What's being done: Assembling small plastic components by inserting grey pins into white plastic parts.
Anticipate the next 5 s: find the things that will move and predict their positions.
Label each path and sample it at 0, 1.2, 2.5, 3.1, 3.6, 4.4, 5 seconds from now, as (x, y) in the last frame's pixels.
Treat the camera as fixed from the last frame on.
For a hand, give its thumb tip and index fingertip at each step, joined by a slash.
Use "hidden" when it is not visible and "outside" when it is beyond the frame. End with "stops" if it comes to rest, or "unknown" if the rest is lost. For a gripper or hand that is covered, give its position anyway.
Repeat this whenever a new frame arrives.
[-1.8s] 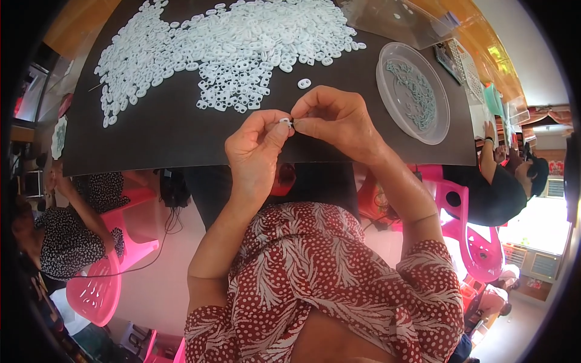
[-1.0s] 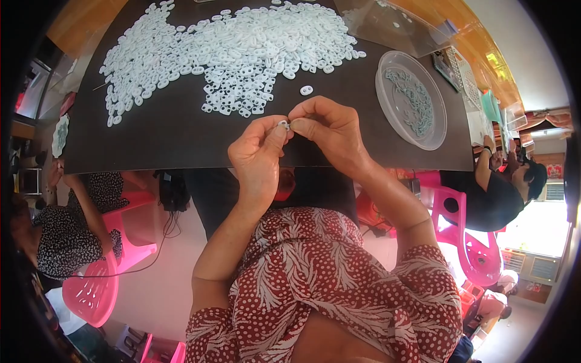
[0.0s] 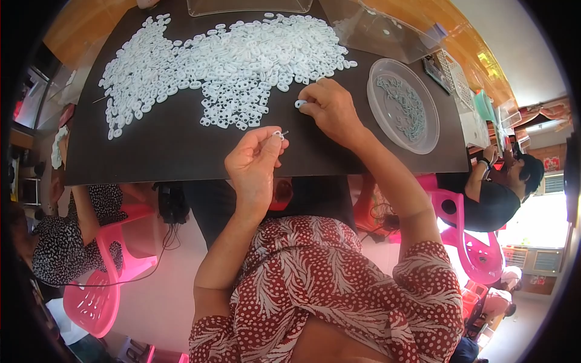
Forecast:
white oval two-hole plastic part: (300, 103) (280, 129) (284, 133) (284, 134) (280, 139) (276, 135) (281, 138)
left hand: (277, 136)/(279, 130) (269, 130)/(272, 118) (275, 144)/(275, 132) (276, 148)/(276, 138) (276, 146)/(275, 134) (270, 137)/(269, 123) (269, 140)/(269, 126)
right hand: (304, 105)/(304, 97) (290, 126)/(279, 123) (291, 130)/(283, 124) (291, 132)/(285, 127) (289, 136)/(283, 132) (282, 148)/(276, 132) (283, 152)/(280, 131)

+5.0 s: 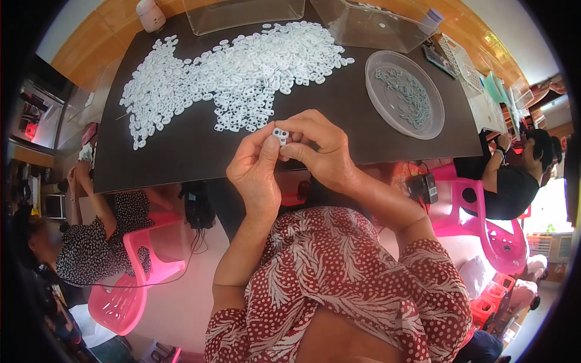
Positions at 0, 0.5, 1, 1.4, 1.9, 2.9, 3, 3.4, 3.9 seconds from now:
white oval two-hole plastic part: (281, 133) (281, 136) (280, 136) (279, 138) (274, 138) (275, 139) (275, 139) (276, 141) (278, 145)
left hand: (272, 137)/(272, 125) (272, 144)/(272, 132) (272, 144)/(270, 131) (268, 147)/(267, 136) (265, 146)/(263, 136) (265, 146)/(264, 132) (265, 147)/(266, 132) (269, 148)/(267, 132) (267, 154)/(270, 139)

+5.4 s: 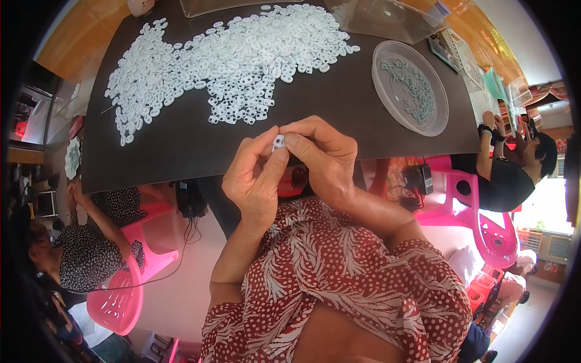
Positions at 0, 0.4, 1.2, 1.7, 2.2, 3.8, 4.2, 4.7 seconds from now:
small white square plastic part: (277, 146) (276, 146) (271, 145) (272, 146) (274, 147) (269, 151) (269, 152) (263, 146)
white oval two-hole plastic part: (281, 141) (279, 139) (274, 140) (275, 140) (273, 141) (269, 146) (270, 147) (263, 142)
left hand: (283, 150)/(273, 129) (282, 151)/(273, 128) (278, 149)/(269, 129) (277, 150)/(268, 131) (271, 149)/(269, 131) (256, 151)/(258, 140) (258, 152)/(262, 142) (247, 145)/(257, 139)
right hand: (292, 139)/(285, 133) (291, 137)/(286, 133) (286, 137)/(278, 132) (286, 138)/(278, 133) (284, 136)/(279, 135) (276, 158)/(273, 140) (274, 154)/(274, 138) (269, 147)/(268, 132)

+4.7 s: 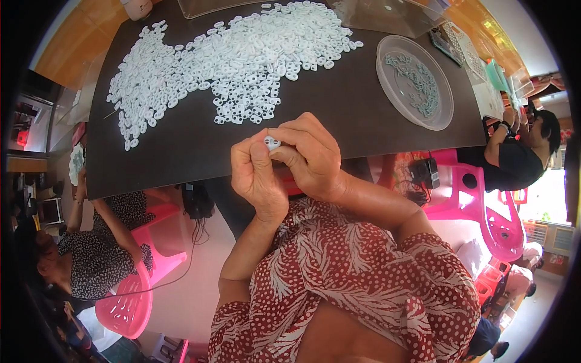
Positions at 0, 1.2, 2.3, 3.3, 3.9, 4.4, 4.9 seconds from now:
left hand: (255, 145)/(265, 138) (269, 126)/(272, 119) (271, 126)/(280, 120) (296, 124)/(296, 116) (294, 120)/(295, 116) (299, 125)/(297, 118) (298, 126)/(297, 122)
right hand: (278, 146)/(276, 131) outside (407, 66)/(405, 60) (388, 77)/(391, 77) (393, 81)/(395, 83) (320, 83)/(322, 77) (313, 76)/(318, 74)

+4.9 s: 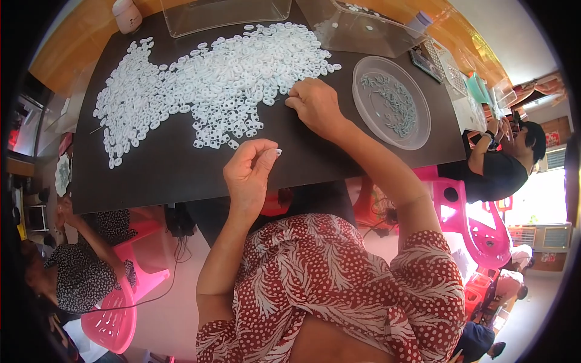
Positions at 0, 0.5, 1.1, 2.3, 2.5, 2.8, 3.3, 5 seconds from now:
small white square plastic part: (278, 152) (259, 141) (257, 145) (257, 150) (258, 151) (255, 147) stops
grey pin: hidden (278, 127) (263, 146) (263, 150) (264, 150) (261, 148) hidden (259, 145)
white oval two-hole plastic part: hidden (267, 102) (267, 102) (267, 102) (267, 102) (267, 102) (267, 102) (267, 137)
left hand: (273, 151)/(273, 146) (254, 139)/(256, 133) (256, 146)/(257, 142) (257, 150)/(261, 149) (259, 151)/(261, 150) (254, 148)/(257, 147) (256, 151)/(259, 149) (253, 151)/(254, 141)
right hand: (291, 100)/(296, 98) (285, 127)/(289, 125) (272, 145)/(269, 140) (266, 151)/(265, 145) (267, 152)/(265, 146) (268, 149)/(266, 146) (267, 147)/(268, 149) (273, 130)/(267, 125)

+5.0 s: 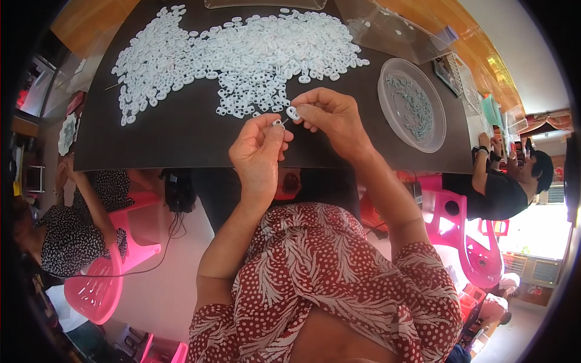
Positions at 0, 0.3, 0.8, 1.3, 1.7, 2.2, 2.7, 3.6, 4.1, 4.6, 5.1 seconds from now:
small white square plastic part: (277, 123) (278, 125) (276, 126) (277, 128) (280, 129) (282, 131) (282, 131) (286, 136) (280, 136) (279, 140) (275, 142)
white oval two-hole plastic part: (293, 114) (291, 118) (285, 121) (283, 123) (283, 124) (287, 126) (288, 126) (290, 130) (283, 128) (281, 133) (277, 134)
left hand: (278, 126)/(280, 117) (279, 128)/(280, 119) (277, 128)/(277, 120) (279, 129)/(280, 115) (278, 126)/(280, 114) (276, 127)/(281, 117) (279, 130)/(279, 116) (282, 136)/(280, 120) (269, 136)/(270, 120) (271, 138)/(273, 123) (264, 141)/(265, 128)
right hand: (301, 109)/(295, 104) (300, 113)/(295, 111) (295, 118)/(290, 115) (293, 120)/(288, 118) (292, 135)/(288, 123) (291, 134)/(291, 117) (290, 138)/(292, 121) (289, 141)/(293, 125) (281, 145)/(290, 121) (281, 148)/(286, 125) (277, 145)/(282, 123)

